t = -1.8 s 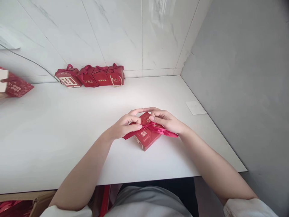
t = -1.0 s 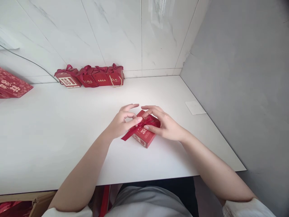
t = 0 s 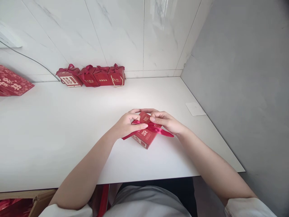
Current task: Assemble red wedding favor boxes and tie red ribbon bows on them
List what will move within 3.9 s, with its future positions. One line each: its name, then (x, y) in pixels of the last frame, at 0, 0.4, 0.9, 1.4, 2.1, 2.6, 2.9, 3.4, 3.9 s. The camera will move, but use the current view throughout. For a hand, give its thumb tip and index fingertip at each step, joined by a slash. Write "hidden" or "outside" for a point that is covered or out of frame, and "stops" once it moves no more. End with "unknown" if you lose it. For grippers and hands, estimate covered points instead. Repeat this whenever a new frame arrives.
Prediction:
left hand: (149, 125)/(139, 129) (149, 124)/(132, 128) (147, 125)/(131, 129) (147, 126)/(131, 129) (147, 126)/(132, 130) (147, 125)/(132, 129) (142, 116)/(138, 129) (141, 118)/(136, 129) (135, 114)/(130, 124)
right hand: (150, 118)/(154, 126) (149, 117)/(151, 124) (149, 119)/(152, 127) (148, 119)/(152, 129) (148, 123)/(157, 130) (150, 121)/(156, 128) (150, 114)/(140, 115) (149, 120)/(152, 130) (148, 119)/(151, 129)

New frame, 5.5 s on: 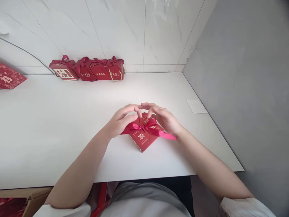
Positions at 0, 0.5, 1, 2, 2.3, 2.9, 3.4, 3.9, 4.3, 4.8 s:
red favor box with ribbon bow: (144, 132) (144, 132) (144, 132) (142, 131) (141, 133) (139, 132) (139, 132) (138, 132) (141, 132) (142, 132)
left hand: (138, 117)/(140, 121) (141, 119)/(140, 122) (138, 123)/(133, 127) (130, 127)/(129, 127) (133, 116)/(132, 119) (132, 117)/(129, 122) (130, 136)/(120, 145) (144, 155)/(129, 166) (135, 122)/(128, 118) (135, 124)/(140, 128)
right hand: (153, 107)/(150, 118) (154, 110)/(154, 121) (154, 118)/(155, 120) (145, 130)/(146, 128) (146, 128)/(146, 129) (137, 131)/(138, 131) (142, 118)/(145, 121) (141, 120)/(143, 123) (150, 113)/(151, 116) (162, 141)/(171, 143)

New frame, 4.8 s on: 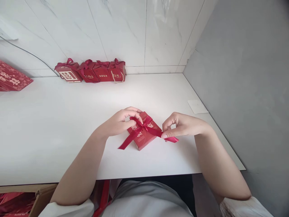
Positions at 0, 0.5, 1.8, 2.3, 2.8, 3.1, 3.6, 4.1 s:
left hand: (138, 122)/(142, 126) (146, 127)/(141, 127) (147, 129)/(143, 128) (146, 130)/(142, 128) (138, 119)/(140, 118) (138, 125)/(137, 123) (141, 123)/(135, 129) (142, 123)/(130, 130)
right hand: (163, 138)/(172, 141) (161, 137)/(171, 139) (155, 127)/(165, 132) (166, 143)/(177, 147) (158, 119)/(156, 122) (152, 124)/(146, 124) (153, 122)/(154, 125) (150, 123)/(151, 132)

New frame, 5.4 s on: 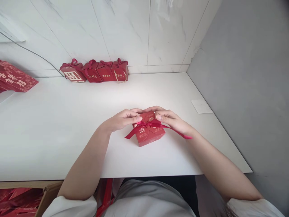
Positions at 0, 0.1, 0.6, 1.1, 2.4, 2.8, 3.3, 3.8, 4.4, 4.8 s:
red favor box with ribbon bow: (148, 128) (148, 128) (148, 129) (147, 130) (150, 129) (149, 129) (148, 129) (147, 130) (145, 131) (144, 133)
left hand: (142, 118)/(135, 127) (142, 117)/(137, 128) (141, 117)/(142, 127) (143, 115)/(139, 126) (153, 123)/(147, 120) (153, 127)/(148, 126) (138, 116)/(136, 112) (133, 135)/(124, 142) (144, 158)/(134, 166) (137, 120)/(133, 125)
right hand: (157, 116)/(153, 122) (157, 118)/(158, 125) (159, 119)/(164, 127) (157, 121)/(162, 128) (159, 113)/(162, 123) (150, 113)/(151, 122) (167, 112)/(170, 119) (152, 131)/(148, 131) (150, 129)/(146, 130) (149, 148)/(142, 128)

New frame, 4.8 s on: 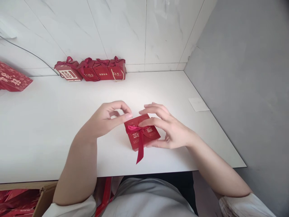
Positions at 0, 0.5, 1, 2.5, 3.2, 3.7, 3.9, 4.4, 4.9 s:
red favor box with ribbon bow: (142, 131) (142, 132) (144, 129) (145, 130) (147, 134) (147, 135) (147, 135) (145, 132) (146, 131)
left hand: (134, 118)/(131, 123) (145, 127)/(145, 119) (146, 126)/(141, 122) (148, 128)/(141, 123) (150, 134)/(147, 132) (143, 144)/(150, 121) (133, 132)/(139, 118) (136, 131)/(135, 130) (140, 125)/(135, 129)
right hand: (146, 146)/(139, 127) (151, 149)/(150, 150) (159, 125)/(159, 127) (152, 121)/(153, 123) (150, 123)/(154, 127) (150, 117)/(151, 119) (158, 109)/(155, 109) (162, 143)/(146, 109) (147, 126)/(146, 127)

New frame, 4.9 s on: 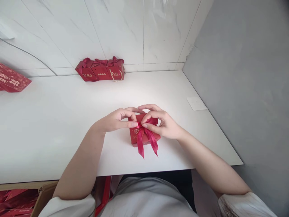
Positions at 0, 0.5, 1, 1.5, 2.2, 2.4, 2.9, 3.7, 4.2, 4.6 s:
red favor box with ribbon bow: (144, 130) (144, 131) (144, 130) (145, 129) (145, 130) (145, 130) (144, 137) (144, 128) (145, 126) (143, 123)
left hand: (138, 125)/(133, 128) (136, 125)/(129, 130) (135, 121)/(127, 126) (147, 126)/(143, 124) (148, 129)/(146, 127) (148, 130)/(146, 129) (148, 137)/(146, 136) (146, 125)/(142, 121) (146, 123)/(143, 121) (144, 118)/(143, 117)
right hand: (145, 125)/(144, 126) (143, 128)/(145, 129) (146, 124)/(145, 123) (155, 124)/(155, 125) (150, 126)/(151, 129) (150, 128)/(149, 131) (150, 125)/(150, 136) (149, 115)/(149, 122) (155, 107)/(156, 117) (150, 117)/(148, 116)

